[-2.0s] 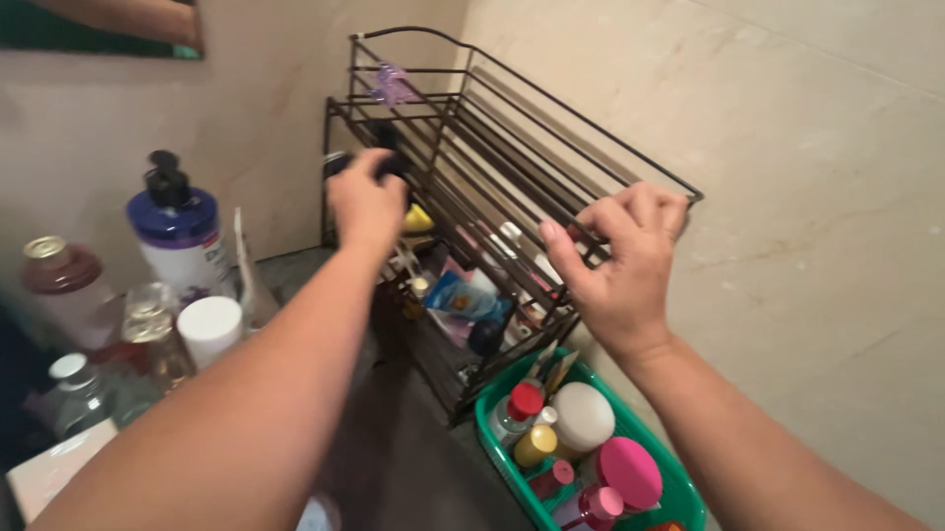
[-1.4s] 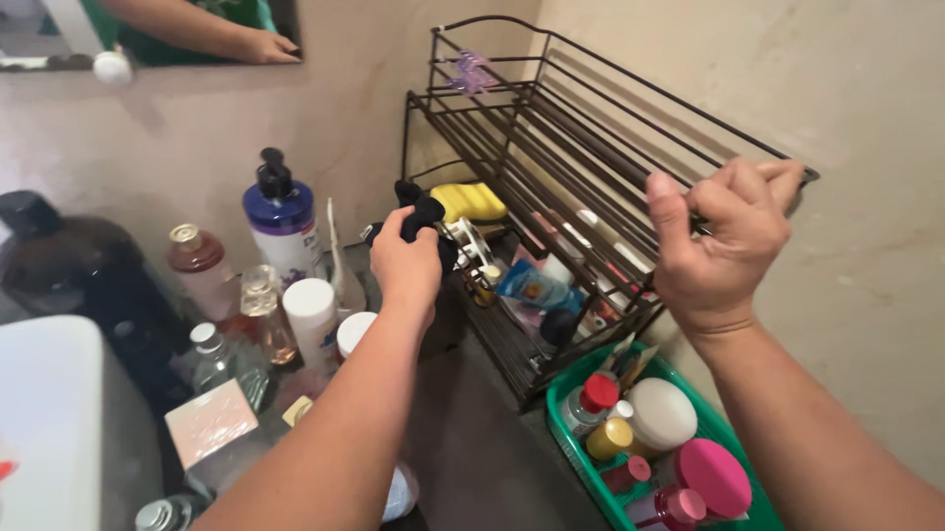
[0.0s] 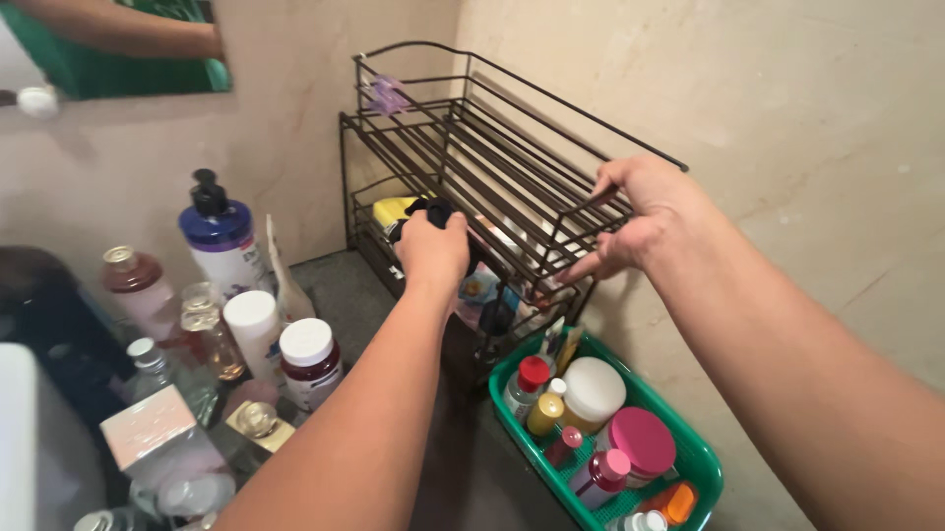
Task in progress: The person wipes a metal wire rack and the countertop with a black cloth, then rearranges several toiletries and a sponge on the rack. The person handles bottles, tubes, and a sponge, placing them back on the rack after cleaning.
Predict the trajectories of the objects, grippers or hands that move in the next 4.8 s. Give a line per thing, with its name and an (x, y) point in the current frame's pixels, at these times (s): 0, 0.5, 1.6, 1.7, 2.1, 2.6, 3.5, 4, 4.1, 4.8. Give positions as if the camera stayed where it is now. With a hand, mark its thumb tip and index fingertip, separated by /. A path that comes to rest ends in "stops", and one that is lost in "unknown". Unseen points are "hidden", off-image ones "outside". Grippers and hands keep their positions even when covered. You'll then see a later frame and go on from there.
black cloth: (431, 218) (420, 213) (409, 215) (415, 209) (443, 231) (423, 171) (501, 194) (522, 219) (508, 217) (383, 165)
left hand: (462, 215)/(443, 218) (457, 216)/(437, 212) (373, 179)/(391, 184) (385, 183)/(392, 178) (427, 218)/(427, 207) (396, 177)/(417, 161) (498, 176)/(504, 182) (524, 218)/(522, 223) (506, 206)/(512, 214) (385, 159)/(389, 137)
right hand: (594, 188)/(580, 192) (625, 208)/(627, 170) (597, 157)/(622, 112) (540, 165)/(539, 130) (522, 191)/(500, 157) (536, 192)/(514, 157) (542, 193)/(524, 156) (537, 196)/(519, 163) stops

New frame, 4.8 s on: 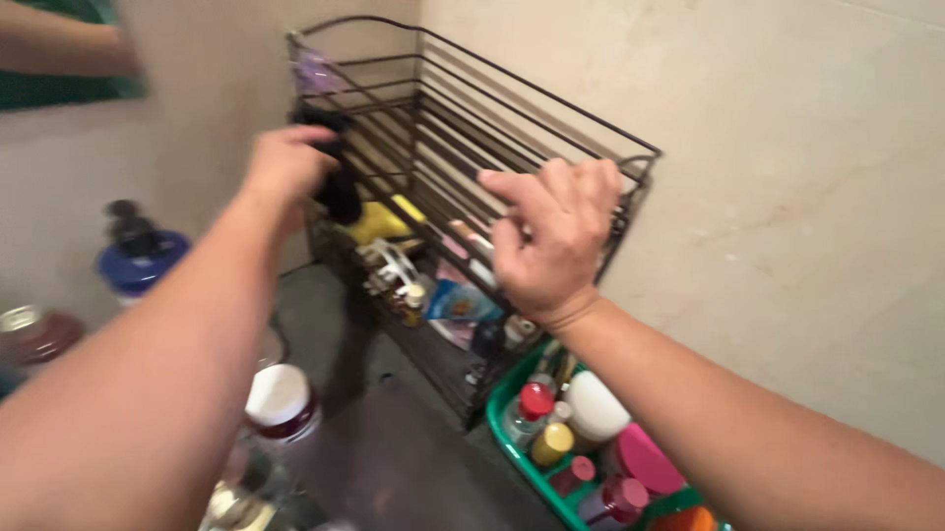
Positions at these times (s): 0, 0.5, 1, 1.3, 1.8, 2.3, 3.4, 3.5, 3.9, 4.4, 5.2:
black cloth: (334, 170) (297, 150) (336, 186) (436, 269) (520, 329) (630, 214) (484, 492) (479, 494) (508, 477) outside outside
left hand: (336, 164)/(337, 137) (304, 148)/(295, 108) (338, 175)/(332, 130) (428, 276)/(435, 229) (483, 315)/(488, 258) (527, 214)/(514, 162) (388, 356)/(385, 323) (404, 386)/(404, 362) (373, 400)/(381, 376) (387, 469)/(395, 448) outside
right hand: (514, 217)/(491, 184) (510, 209)/(486, 174) (503, 205)/(477, 172) (497, 215)/(489, 178) (579, 266)/(571, 210) (647, 172)/(656, 165) (489, 479)/(490, 429) (477, 486)/(472, 440) (504, 452)/(519, 413) outside/(500, 520) outside/(544, 529)

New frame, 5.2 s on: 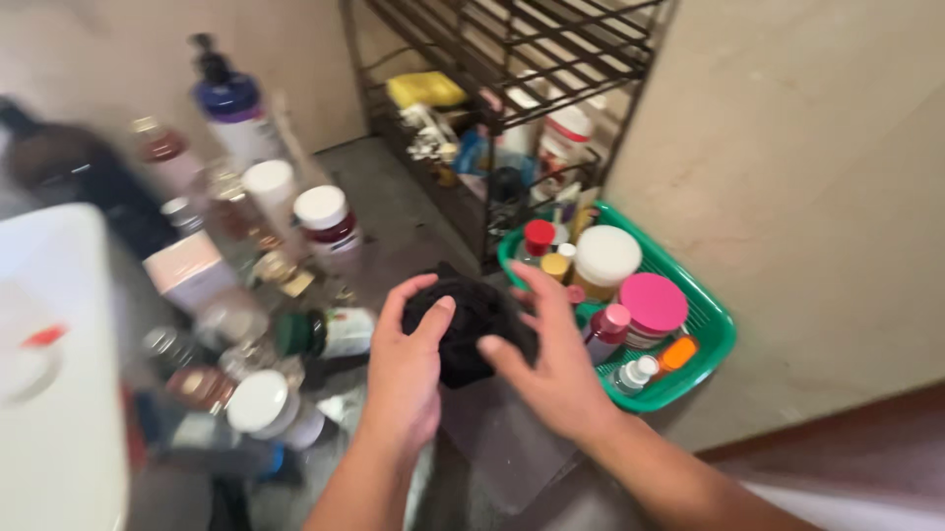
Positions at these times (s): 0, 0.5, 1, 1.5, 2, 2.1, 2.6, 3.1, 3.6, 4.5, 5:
black cloth: (470, 327) (509, 359) (466, 350) (466, 350) (458, 336) (453, 325) (427, 242) (408, 251) (381, 270) (555, 408) (528, 385)
dark bottle with green cap: (325, 332) (325, 332) (335, 307) (333, 299) (334, 308) stops
left hand: (451, 298)/(440, 273) (502, 389)/(517, 348) (371, 309)/(327, 326) (369, 299)/(312, 307) (503, 374)/(495, 339) (493, 373)/(499, 335) (453, 271)/(464, 240) (427, 267)/(436, 233) (408, 265)/(398, 239) (565, 384)/(572, 347) (440, 348)/(440, 313)
right hand: (490, 351)/(518, 271) (519, 430)/(530, 374) (520, 438)/(529, 367) (518, 434)/(524, 351) (520, 436)/(535, 356) (514, 434)/(540, 360) (524, 434)/(549, 360) (525, 437)/(552, 362) (526, 439)/(552, 364) (570, 451)/(602, 395) (485, 427)/(481, 369)

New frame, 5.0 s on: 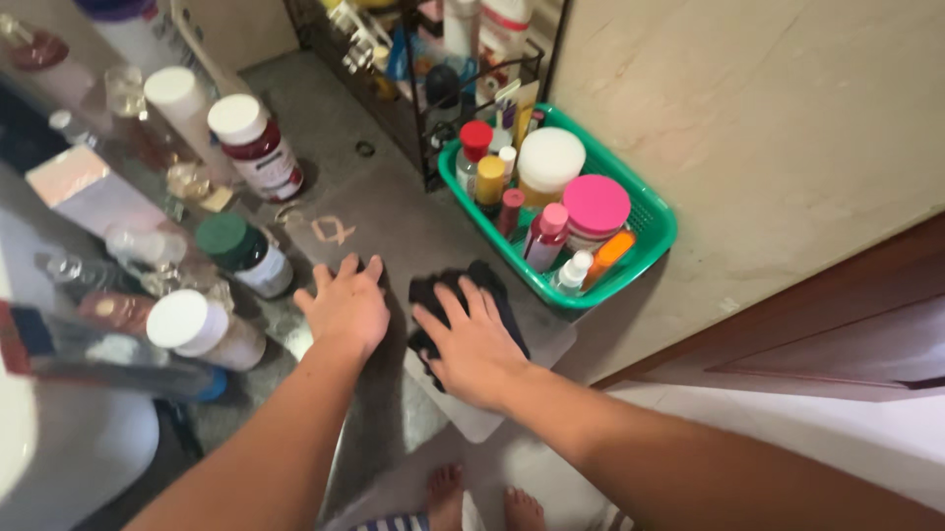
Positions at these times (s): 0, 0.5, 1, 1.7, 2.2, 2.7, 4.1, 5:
black cloth: (465, 317) (572, 376) (410, 334) (377, 414) (348, 414) (348, 414) (348, 414) (363, 418)
translucent plastic shelf liner: (409, 280) (409, 280) (409, 280) (409, 280) (409, 280) (409, 280) (409, 280) (435, 313)
left hand: (379, 294)/(378, 259) (387, 290)/(384, 250) (405, 288)/(399, 259) (386, 468)/(420, 427) (549, 296)/(529, 303) (531, 297)/(530, 303) outside (395, 371)/(387, 350)
right hand: (426, 363)/(417, 307) (569, 385)/(555, 343) (515, 367)/(522, 342) (559, 352)/(558, 371) (562, 308)/(567, 326) (543, 319)/(549, 321) (373, 310)/(380, 302) (539, 359)/(575, 356)

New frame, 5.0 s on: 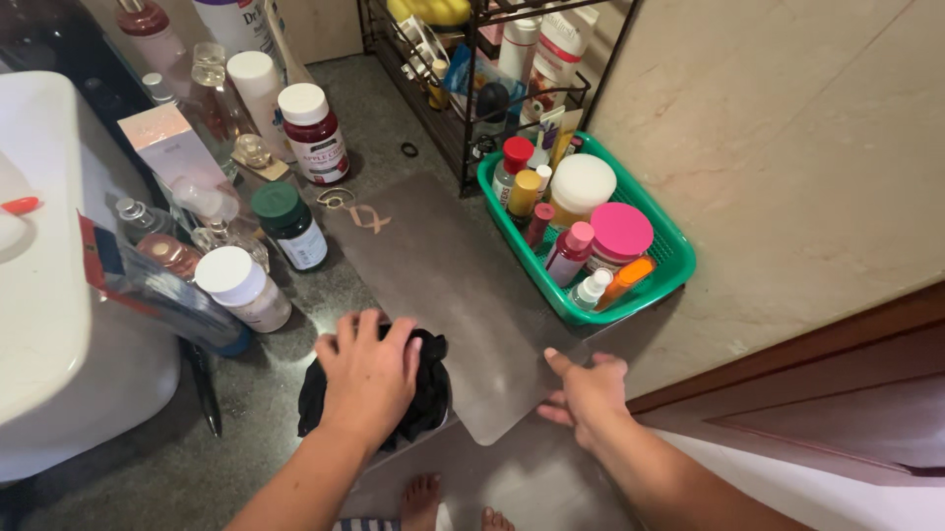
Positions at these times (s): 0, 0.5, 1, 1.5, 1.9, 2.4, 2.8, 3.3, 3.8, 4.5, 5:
black cloth: (378, 386) (355, 365) (392, 351) stops
translucent plastic shelf liner: (455, 302) (456, 308) (542, 202) (636, 179) (680, 162) (689, 149) (664, 124) (600, 38) outside outside outside
left hand: (416, 344)/(411, 324) (379, 393)/(389, 346) (386, 279)/(400, 280) (434, 128)/(434, 144) (433, 84)/(457, 121) (563, 161)/(574, 176) (534, 163)/(547, 180) (498, 191)/(508, 202) (477, 200)/(483, 210) (434, 203)/(446, 205) (391, 145)/(401, 144)
right hand: (550, 356)/(583, 360) (558, 367)/(561, 351) (702, 309)/(691, 286) (763, 316)/(748, 297) (801, 318)/(789, 297) (799, 293)/(788, 275) (781, 248)/(767, 231) (694, 116)/(692, 110) (640, 38)/(636, 42) outside outside

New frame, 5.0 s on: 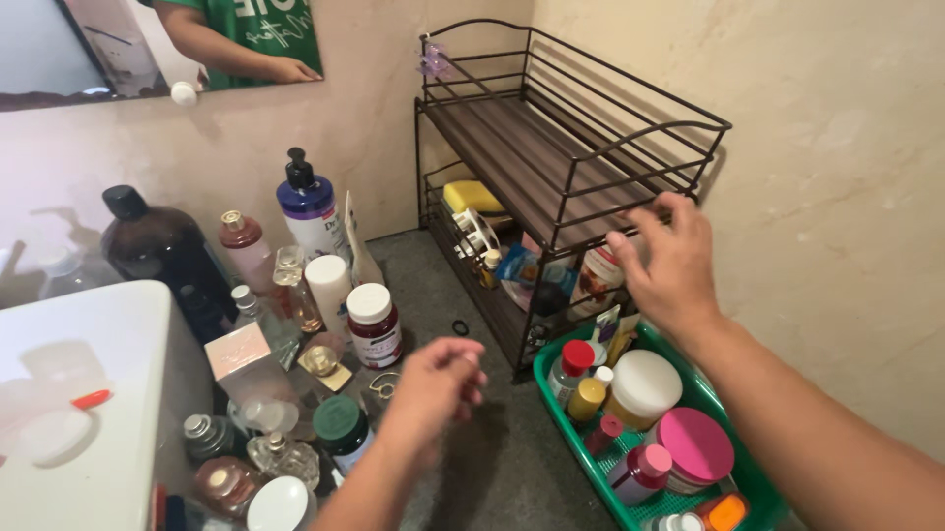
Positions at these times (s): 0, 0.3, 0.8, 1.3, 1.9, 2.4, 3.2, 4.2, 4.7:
dark roll-on deodorant: (548, 305) (548, 305) (548, 305) (548, 305) (548, 305) (554, 298) (433, 242) (419, 250) (419, 250)
white tube with red label: (598, 274) (598, 274) (598, 274) (598, 274) (598, 274) (598, 274) (598, 274) (599, 276) (562, 279)
left hand: (473, 359)/(481, 354) (461, 262)/(463, 231) (502, 254)/(501, 226) (469, 308)/(470, 281) (495, 320)/(490, 293) (550, 326)/(546, 277) (451, 256)/(420, 237) (516, 256)/(508, 241) (545, 283)/(539, 247)
right hand: (616, 242)/(628, 220) (595, 251)/(596, 219) (584, 252)/(594, 222) (607, 285)/(613, 282) (572, 330)/(579, 304) (565, 308)/(566, 289) (542, 294)/(534, 282) (626, 247)/(632, 238) (573, 279)/(568, 274)

